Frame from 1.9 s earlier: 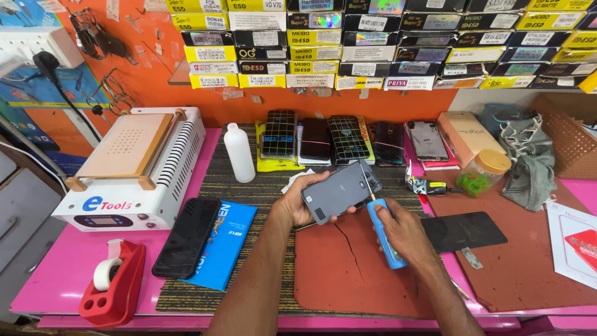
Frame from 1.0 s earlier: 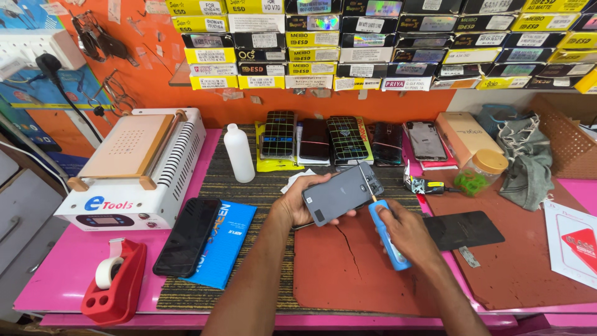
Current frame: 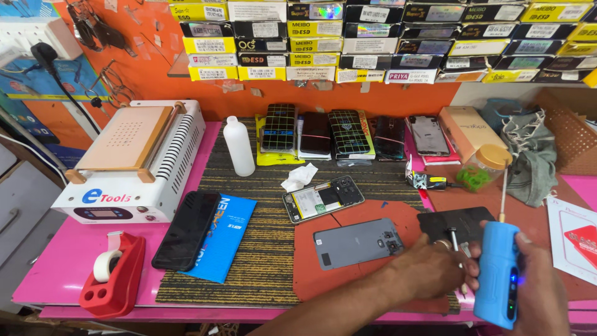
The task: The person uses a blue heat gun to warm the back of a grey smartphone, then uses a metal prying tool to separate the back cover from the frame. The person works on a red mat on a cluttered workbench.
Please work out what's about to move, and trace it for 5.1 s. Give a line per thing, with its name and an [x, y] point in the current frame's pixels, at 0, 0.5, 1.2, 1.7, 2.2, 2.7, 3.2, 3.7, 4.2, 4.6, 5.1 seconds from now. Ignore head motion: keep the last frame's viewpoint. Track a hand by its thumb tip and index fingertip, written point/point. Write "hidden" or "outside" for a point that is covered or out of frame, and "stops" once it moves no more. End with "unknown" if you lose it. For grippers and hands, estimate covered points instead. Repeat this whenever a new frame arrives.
blue rotary tool with metal rod: [498, 266] [540, 282] [417, 279] [407, 270] [395, 234] [404, 247] [433, 244] [409, 212] [391, 231] [397, 238] [395, 238]
grey phone back cover: [358, 244] [358, 244] [358, 244] [353, 225] [350, 199] [354, 203] [351, 206] [338, 193] [346, 204] stops
red rubber mat: [364, 259] [364, 259] [364, 259] [364, 259] [364, 259] [364, 259] [364, 259] [358, 235] [347, 232] stops
thin white-handled brush: [457, 254] [449, 239] [422, 198] stops
left hand: [453, 287]/[454, 287] [466, 299]/[492, 299] [362, 216]/[356, 203] [348, 242]/[325, 203] [348, 217]/[327, 185] [340, 227]/[324, 183] [332, 207]/[325, 203] [319, 205]/[323, 190] [343, 226]/[324, 175] stops
right hand: [520, 234]/[483, 226] [573, 253]/[528, 239] [412, 268]/[424, 268] [395, 245]/[406, 250] [383, 215]/[396, 217] [397, 226]/[407, 230] [409, 241]/[435, 234] [395, 203]/[407, 192] [379, 218]/[390, 212] [382, 223]/[394, 217] [381, 225]/[393, 219]

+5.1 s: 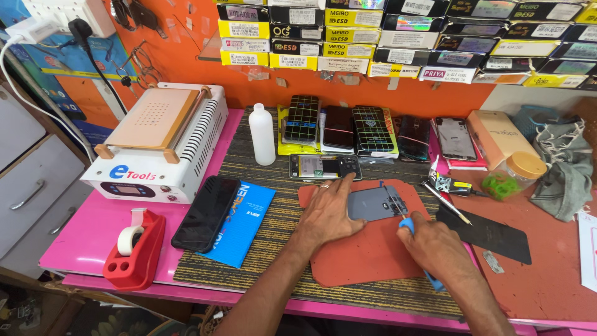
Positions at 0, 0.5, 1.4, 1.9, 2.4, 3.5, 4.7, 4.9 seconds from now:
blue rotary tool with metal rod: [416, 244] [415, 245] [413, 246] [410, 244] [409, 244] [406, 246] stops
right hand: [402, 228]/[415, 223] [402, 229]/[415, 224] [398, 232]/[411, 224] [394, 229]/[407, 224] [394, 229]/[406, 223] stops

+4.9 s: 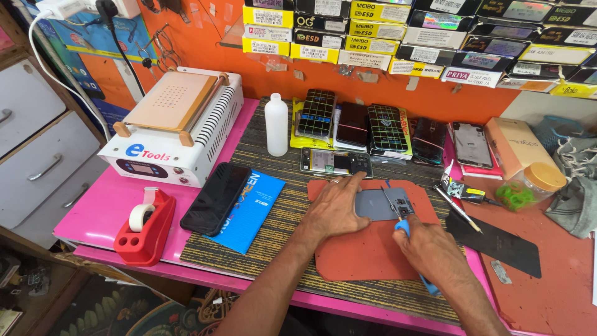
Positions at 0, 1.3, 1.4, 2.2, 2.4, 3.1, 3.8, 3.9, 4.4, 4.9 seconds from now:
blue rotary tool with metal rod: [411, 246] [408, 246] [409, 247] [407, 266] [414, 277] [409, 307] [403, 290] [408, 286] [427, 253] [450, 279]
grey phone back cover: [375, 204] [375, 204] [375, 205] [375, 204] [375, 204] [375, 204] [378, 203] [387, 202] [335, 227] [352, 205]
left hand: [363, 221]/[357, 172] [363, 222]/[357, 173] [364, 222]/[358, 172] [365, 209]/[367, 184] [356, 216]/[356, 213] [291, 148]/[293, 155] [357, 225]/[339, 184] [365, 210]/[351, 182] [364, 207]/[358, 197] [383, 217]/[390, 197]
right hand: [398, 230]/[411, 225] [396, 229]/[407, 225] [396, 229]/[407, 225] [393, 238]/[391, 231] [396, 247]/[390, 244] [407, 292]/[404, 266] [400, 267]/[398, 253] [400, 263]/[401, 248] [410, 249]/[413, 219] [433, 271]/[434, 248]

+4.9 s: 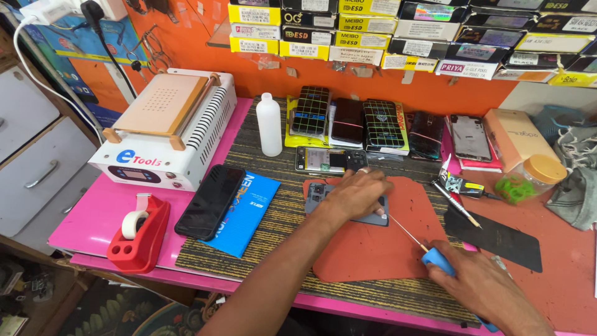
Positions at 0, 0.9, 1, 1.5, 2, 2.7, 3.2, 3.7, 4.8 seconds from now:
blue rotary tool with metal rod: [450, 276] [453, 282] [454, 283] [452, 283] [454, 287] [453, 289] [444, 294] [445, 297] [429, 317]
left hand: [379, 215]/[387, 194] [374, 215]/[376, 195] [374, 215]/[376, 195] [374, 215]/[375, 195] [374, 216]/[376, 196] [374, 216]/[376, 196] [391, 213]/[391, 210] [390, 216]/[388, 218] [347, 159]/[334, 170]
right hand: [432, 268]/[433, 244] [432, 276]/[436, 258] [431, 277]/[437, 260] [433, 279]/[436, 260] [433, 283]/[438, 272] [431, 284]/[435, 269] [439, 274]/[431, 255] [441, 281]/[427, 259] [431, 303]/[423, 287]

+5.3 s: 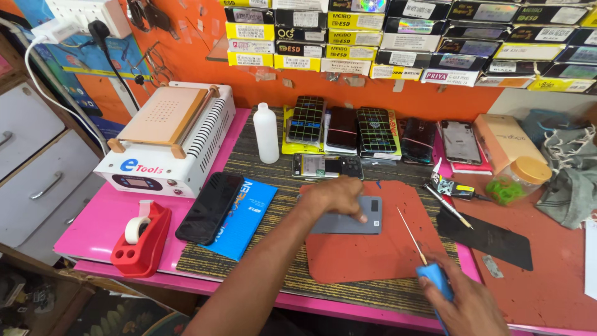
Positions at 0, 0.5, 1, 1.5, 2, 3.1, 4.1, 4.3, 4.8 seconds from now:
blue rotary tool with metal rod: [439, 293] [450, 262] [450, 260] [445, 285] stops
grey phone back cover: [345, 216] [349, 216] [355, 218] stops
left hand: [365, 221]/[359, 200] [360, 197]/[364, 187] [370, 203]/[373, 188] [362, 202]/[366, 188] [360, 201]/[366, 192] [363, 202]/[367, 193] [362, 203]/[367, 193] [362, 202]/[367, 193] [372, 213]/[365, 192]
right hand: [422, 278]/[434, 255] [429, 257]/[431, 223] [430, 256]/[431, 223] [429, 270]/[441, 251] [430, 270]/[447, 257] [428, 272]/[445, 262] [428, 271]/[444, 257] [427, 271]/[443, 251] [427, 270]/[442, 256]

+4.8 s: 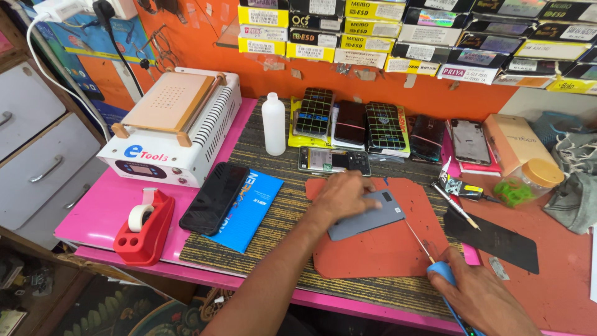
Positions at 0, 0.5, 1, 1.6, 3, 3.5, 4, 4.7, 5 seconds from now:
blue rotary tool with metal rod: [451, 290] [442, 225] [429, 213] [434, 217] [430, 221] [430, 225] stops
grey phone back cover: [365, 216] [352, 195] [339, 196] [340, 197] stops
left hand: [379, 213]/[371, 192] [365, 182]/[363, 173] [354, 179]/[353, 173] stops
right hand: [433, 273]/[448, 260] [429, 221]/[433, 194] [416, 214]/[418, 187] [421, 218]/[420, 190] [417, 223]/[416, 198] [416, 225]/[414, 199] [417, 228]/[411, 203] stops

